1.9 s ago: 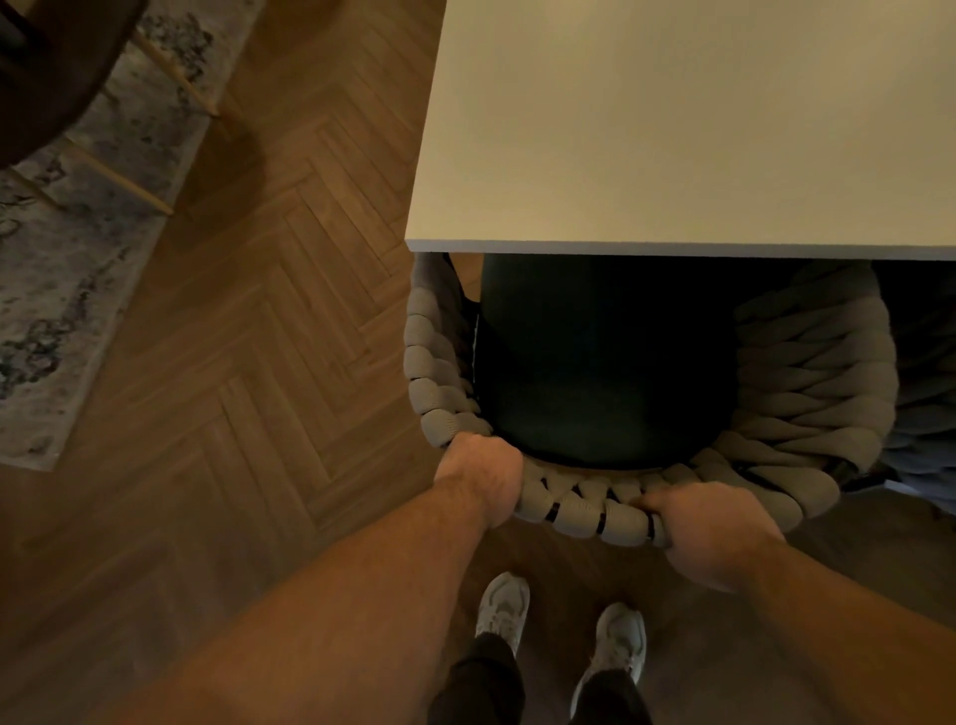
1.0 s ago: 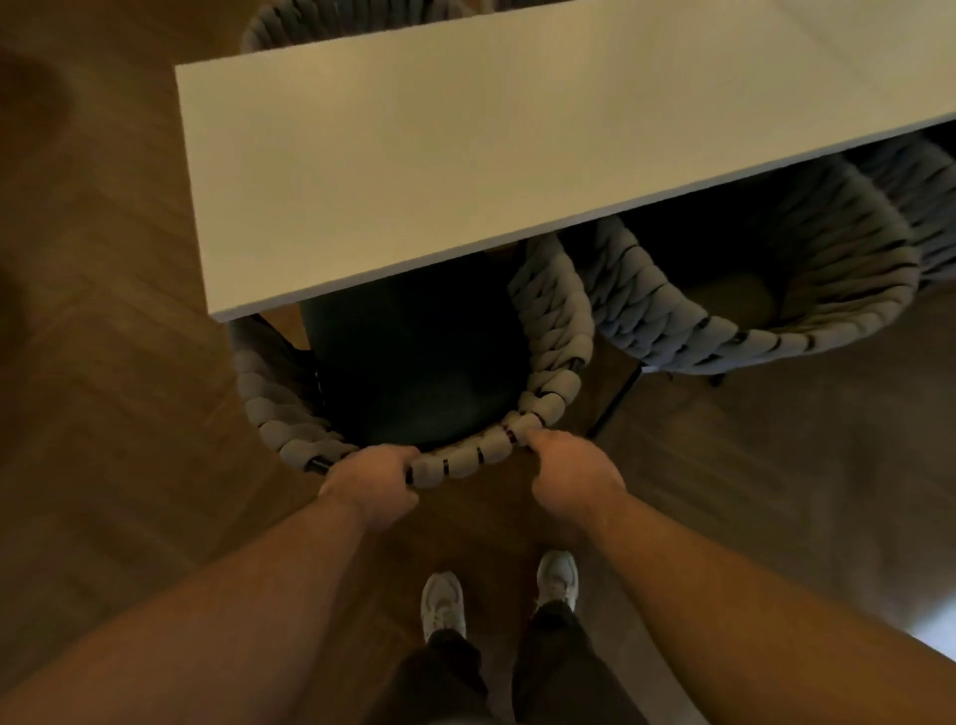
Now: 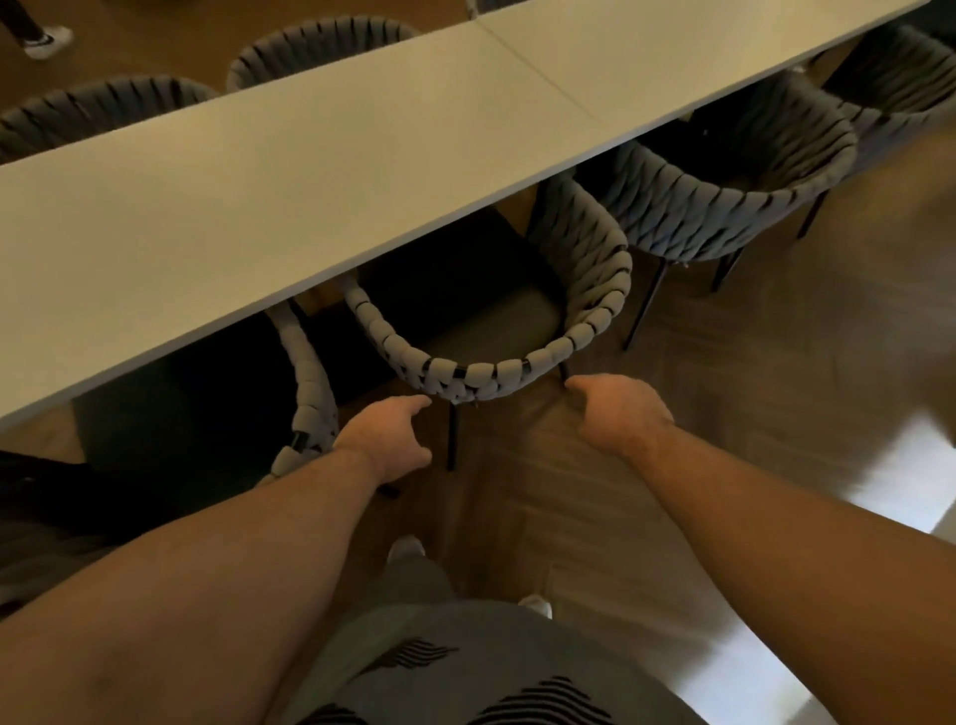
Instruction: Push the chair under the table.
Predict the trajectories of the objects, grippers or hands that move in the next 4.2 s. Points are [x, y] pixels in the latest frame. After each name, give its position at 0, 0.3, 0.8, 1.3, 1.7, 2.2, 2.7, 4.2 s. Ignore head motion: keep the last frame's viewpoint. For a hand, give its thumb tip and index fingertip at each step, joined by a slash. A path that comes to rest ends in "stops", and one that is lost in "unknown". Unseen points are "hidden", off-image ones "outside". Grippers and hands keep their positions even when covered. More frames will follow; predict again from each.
grey woven chair with olive seat: [485, 292] [485, 292] [490, 292] [496, 302] [512, 295] [529, 275] [530, 276] [600, 230]
left hand: [427, 450]/[427, 390] [460, 398]/[451, 342] [521, 374]/[500, 332] [516, 372]/[514, 363] [534, 378]/[532, 365] [549, 345]/[551, 332] [546, 349]/[545, 341] [826, 215]/[815, 188]
right hand: [584, 418]/[564, 381] [582, 363]/[561, 336] [603, 322]/[578, 306] [607, 324]/[573, 315] [630, 317]/[624, 318] [641, 295]/[639, 298] [632, 298]/[624, 296] [944, 210]/[910, 200]

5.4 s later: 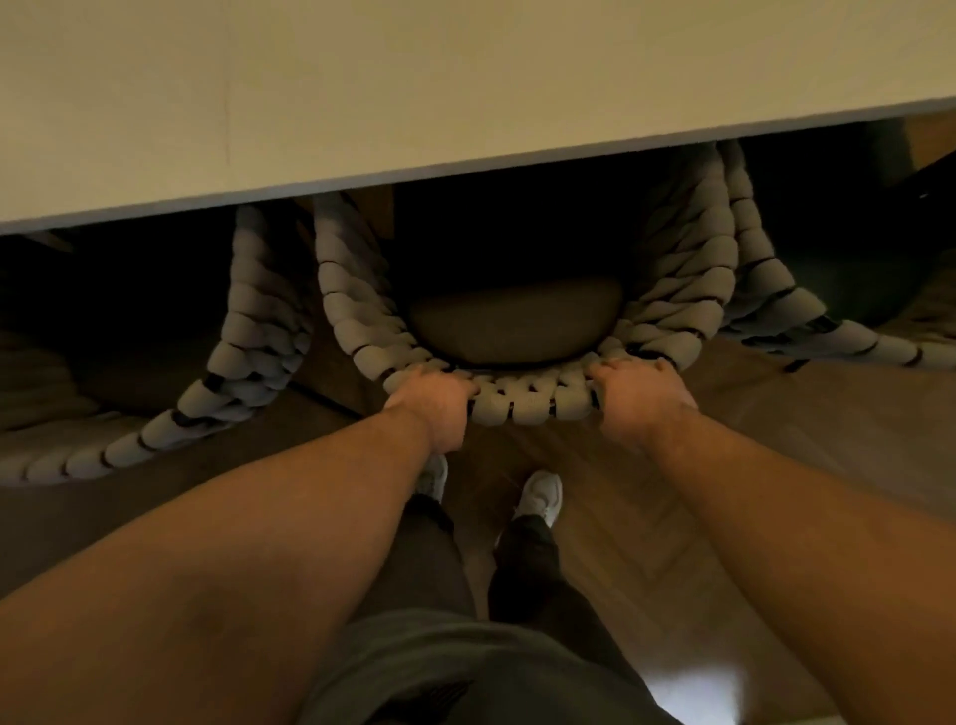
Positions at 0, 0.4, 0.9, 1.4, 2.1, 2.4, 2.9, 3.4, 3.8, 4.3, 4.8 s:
grey woven chair with olive seat: [523, 292] [543, 303] [498, 315] [492, 310] [443, 281] stops
grey woven chair with green seat: [851, 247] [851, 247] [851, 247] [851, 247] [851, 247] [851, 247] [851, 247] outside [911, 236] [892, 243] [954, 233]
left hand: [456, 427]/[477, 383] [448, 407]/[446, 404] [395, 424]/[392, 419] [409, 429]/[408, 403] [527, 386]/[537, 351] [684, 382]/[694, 342] [847, 394]/[859, 326] [882, 360]/[881, 286] [904, 386]/[862, 320] [871, 359]/[859, 352] outside/[954, 340]
right hand: [600, 411]/[588, 365] [595, 395]/[572, 373] [535, 411]/[511, 381] [541, 414]/[526, 385] [694, 429]/[676, 381] [862, 454]/[843, 408] outside outside outside outside outside

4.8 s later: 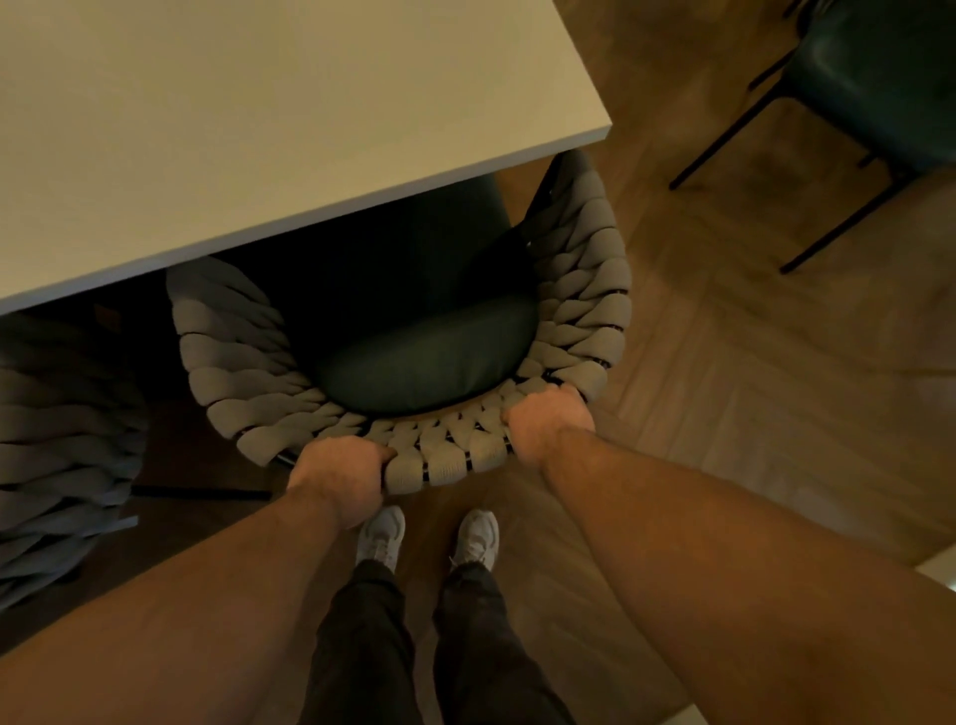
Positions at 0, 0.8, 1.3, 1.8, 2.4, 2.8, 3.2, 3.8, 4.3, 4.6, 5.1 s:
grey woven chair with green seat: [411, 329] [413, 324] [363, 198] stops
left hand: [383, 482]/[398, 458] [398, 502]/[397, 463] [472, 393]/[465, 366] [668, 195]/[634, 171] outside outside outside outside outside outside outside
right hand: [526, 432]/[526, 427] [537, 445]/[519, 409] [653, 356]/[633, 323] [855, 139]/[800, 121] outside outside outside outside outside outside outside

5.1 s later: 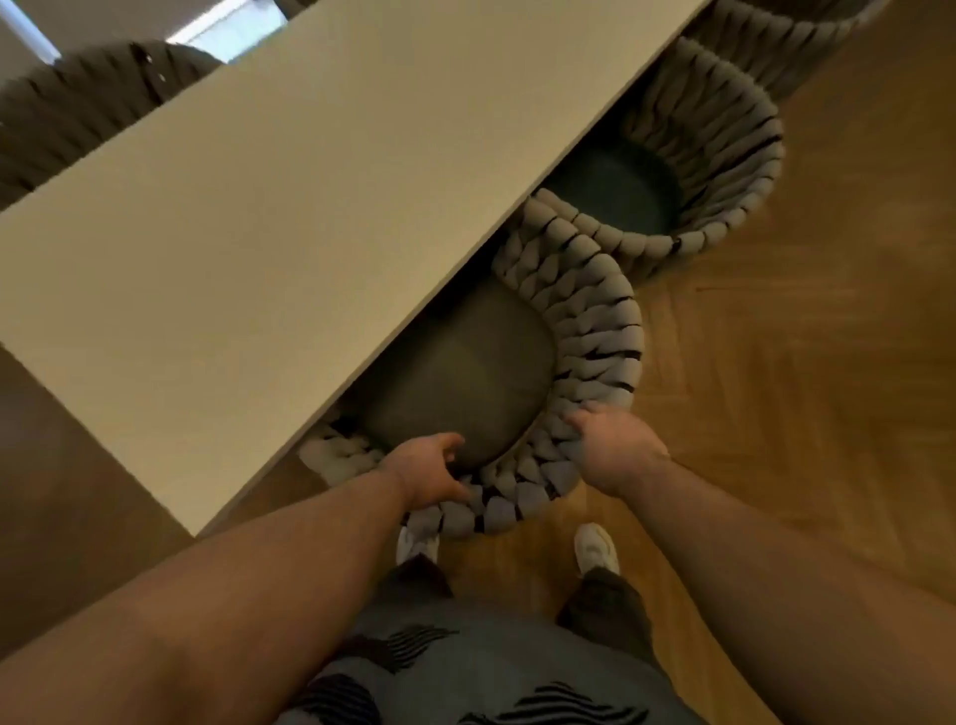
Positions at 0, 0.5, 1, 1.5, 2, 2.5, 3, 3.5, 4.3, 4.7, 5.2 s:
grey woven chair with olive seat: [478, 374] [487, 378] [489, 379] [457, 418] [457, 421] [431, 418] [419, 425] [387, 416] stops
grey woven chair with green seat: [657, 164] [657, 164] [657, 164] [657, 164] [657, 164] [657, 164] [657, 164] [657, 164] [657, 164] [674, 152] [646, 173]
left hand: [468, 496]/[460, 436] [519, 527]/[503, 495] [492, 532]/[491, 533] [444, 594]/[444, 601] [444, 603]/[445, 598] [458, 592]/[438, 574] [451, 600]/[449, 570] [571, 514]/[553, 480] [754, 288]/[710, 237] [748, 230]/[713, 186] [764, 236]/[709, 219]
right hand: [582, 444]/[565, 422] [615, 449]/[572, 422] [585, 457]/[555, 462] [544, 510]/[506, 512] [538, 512]/[501, 511] [528, 505]/[511, 500] [549, 513]/[519, 501] [708, 465]/[654, 432] [879, 236]/[825, 218] [821, 171]/[778, 166] [797, 161]/[757, 168]

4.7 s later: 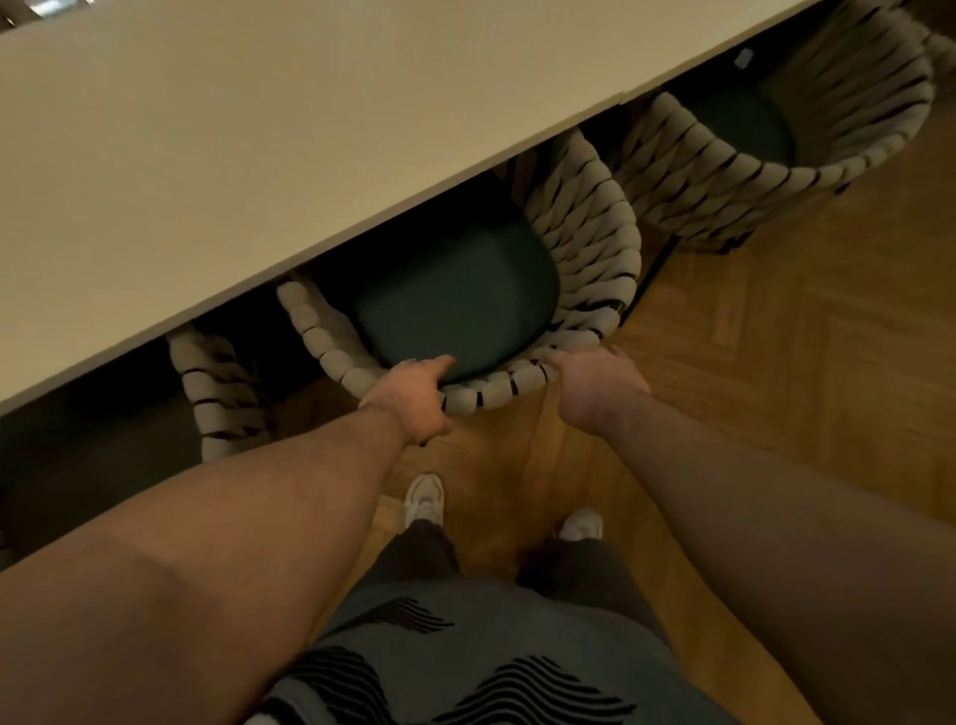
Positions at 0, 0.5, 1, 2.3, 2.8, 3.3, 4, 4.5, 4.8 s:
grey woven chair with green seat: [463, 284] [465, 288] [471, 289] [504, 268] stops
grey woven chair with green seat: [777, 127] [777, 127] [777, 127] [777, 127] [777, 127] [777, 127] [775, 119] [758, 127] [747, 135]
left hand: [450, 427]/[451, 352] [527, 422]/[495, 371] [501, 393]/[505, 380] [614, 337]/[599, 326] [821, 245]/[812, 208] [891, 202]/[867, 146] [844, 190]/[797, 152] [785, 185]/[767, 190] [772, 187]/[763, 195]
right hand: [568, 386]/[539, 354] [614, 342]/[576, 329] [607, 321]/[598, 330] [720, 296]/[677, 278] outside/[921, 208] outside [922, 132]/[877, 130] [877, 155]/[827, 164] [859, 164]/[813, 175]

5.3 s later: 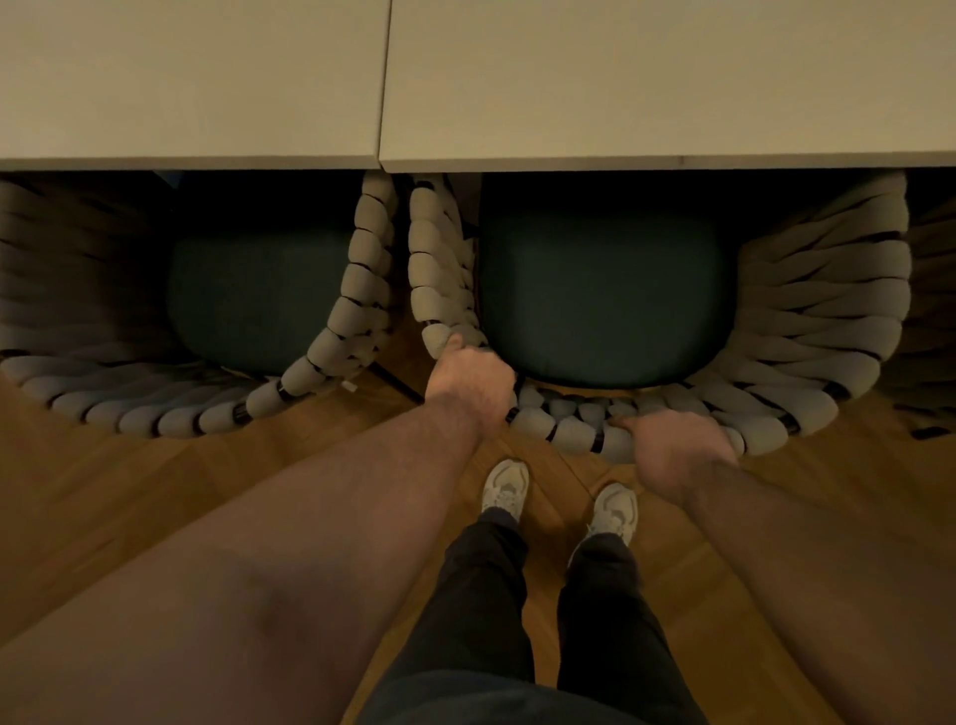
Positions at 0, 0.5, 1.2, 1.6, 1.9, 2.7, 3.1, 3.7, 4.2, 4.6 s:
grey woven chair with green seat: [635, 306] [623, 303] [582, 273] stops
grey woven chair with olive seat: [929, 329] [929, 329] [929, 329] [929, 329] [929, 329] outside outside outside outside outside
left hand: [488, 389]/[485, 397] [494, 389]/[490, 397] [572, 452]/[585, 421] [898, 532]/[908, 478] outside outside outside outside outside outside
right hand: [654, 440]/[609, 412] [655, 432]/[624, 419] [801, 526]/[750, 451] outside outside outside outside outside outside outside

